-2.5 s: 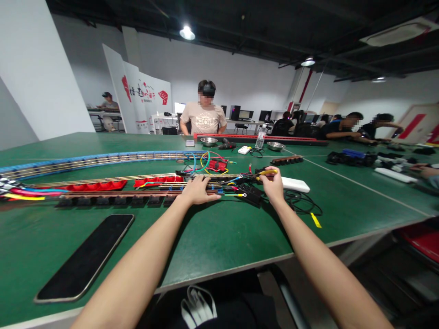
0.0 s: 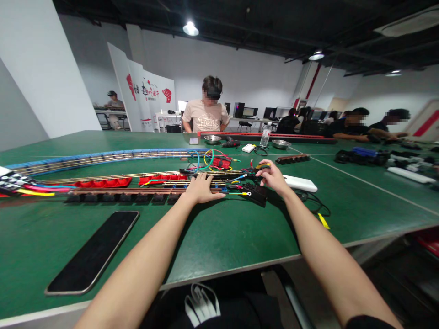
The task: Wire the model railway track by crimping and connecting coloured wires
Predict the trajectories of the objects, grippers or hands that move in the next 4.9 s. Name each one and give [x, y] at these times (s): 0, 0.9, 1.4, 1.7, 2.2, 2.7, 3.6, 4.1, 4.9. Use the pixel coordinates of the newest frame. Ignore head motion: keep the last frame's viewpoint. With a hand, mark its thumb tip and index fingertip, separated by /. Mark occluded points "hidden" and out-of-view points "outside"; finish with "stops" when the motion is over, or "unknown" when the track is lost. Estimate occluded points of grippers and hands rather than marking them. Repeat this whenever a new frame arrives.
yellow-and-black handled pliers: [258, 169] [250, 172] [261, 168] [261, 168] [264, 166] [262, 169] [251, 180] [252, 177] [265, 169]
right hand: [262, 175]/[260, 163] [257, 180]/[246, 172] [264, 173]/[264, 160] [265, 174]/[263, 161] [268, 172]/[266, 158] [268, 175]/[263, 162] [257, 183]/[243, 179] [248, 181]/[244, 178] [279, 158]/[271, 163]

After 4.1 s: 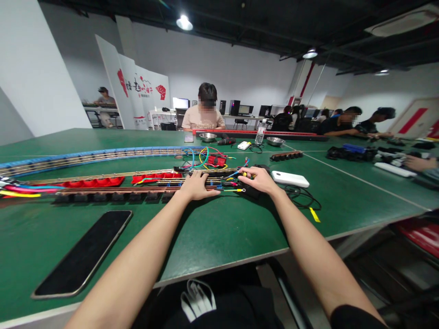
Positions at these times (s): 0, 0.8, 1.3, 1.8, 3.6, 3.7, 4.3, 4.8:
yellow-and-black handled pliers: [246, 174] [259, 166] [257, 165] [257, 165] [251, 166] [251, 168] [246, 173] [246, 175]
right hand: [242, 178]/[238, 175] [272, 155]/[265, 160] [259, 155]/[258, 160] [260, 157]/[256, 160] [254, 159]/[250, 163] [253, 160]/[250, 165] [244, 176]/[241, 177] [245, 178]/[241, 175]

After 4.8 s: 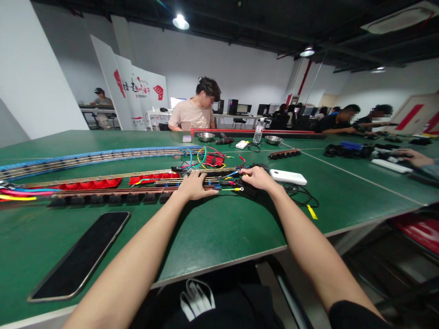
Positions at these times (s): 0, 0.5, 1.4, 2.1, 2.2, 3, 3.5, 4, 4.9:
yellow-and-black handled pliers: [244, 174] [247, 168] [258, 167] [261, 162] [259, 165] [239, 190] [230, 201] [229, 203] [238, 194]
right hand: [243, 177]/[239, 174] [248, 161]/[245, 162] [274, 158]/[265, 166] [266, 153]/[262, 156] [269, 156]/[261, 159] [245, 189]/[239, 183] [229, 209]/[223, 197] [228, 217]/[222, 204] [254, 187]/[246, 186]

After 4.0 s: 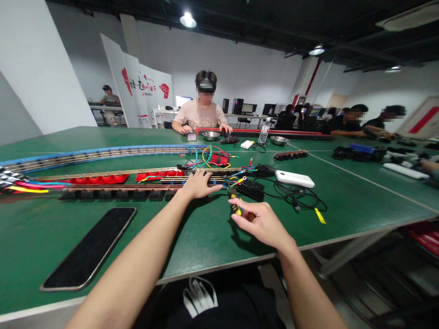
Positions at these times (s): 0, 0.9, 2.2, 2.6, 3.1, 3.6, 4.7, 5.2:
yellow-and-black handled pliers: [235, 203] [245, 195] [246, 191] [246, 191] [246, 190] [243, 191] [235, 196] [239, 192]
right hand: [234, 217]/[228, 204] [262, 188]/[253, 186] [253, 190]/[247, 185] [254, 190]/[247, 184] [248, 195]/[249, 182] [243, 199]/[243, 184] [233, 215]/[226, 207] [244, 196]/[238, 186]

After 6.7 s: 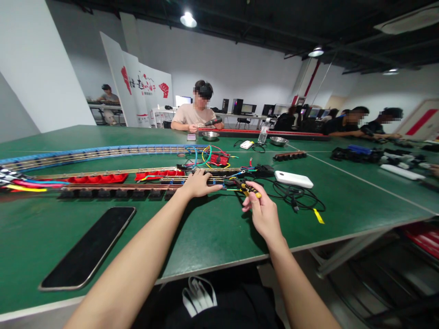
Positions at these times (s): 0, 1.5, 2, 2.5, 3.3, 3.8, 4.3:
yellow-and-black handled pliers: [246, 189] [241, 193] [243, 192] [241, 192] [236, 194] [240, 192] [244, 191]
right hand: [251, 192]/[245, 184] [241, 204]/[239, 183] [246, 206]/[241, 185] [249, 207]/[236, 187] [243, 208]/[228, 199] [242, 198]/[238, 186] [256, 187]/[251, 184]

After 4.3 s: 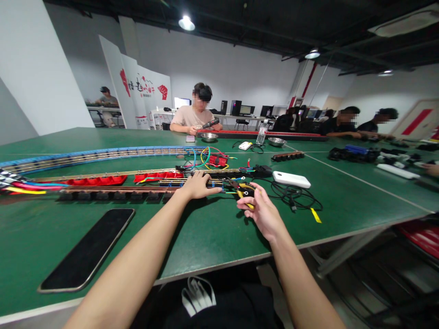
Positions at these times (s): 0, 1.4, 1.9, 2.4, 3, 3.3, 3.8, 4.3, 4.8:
yellow-and-black handled pliers: [242, 191] [250, 194] [268, 158] [265, 170] [265, 170] [264, 170] [262, 169] [260, 176] [261, 182]
right hand: [254, 187]/[250, 185] [250, 196]/[249, 200] [268, 158]/[269, 167] [270, 162]/[269, 171] [272, 161]/[270, 171] [272, 161]/[268, 170] [270, 161]/[266, 160] [265, 164]/[262, 167] [258, 175]/[261, 182]

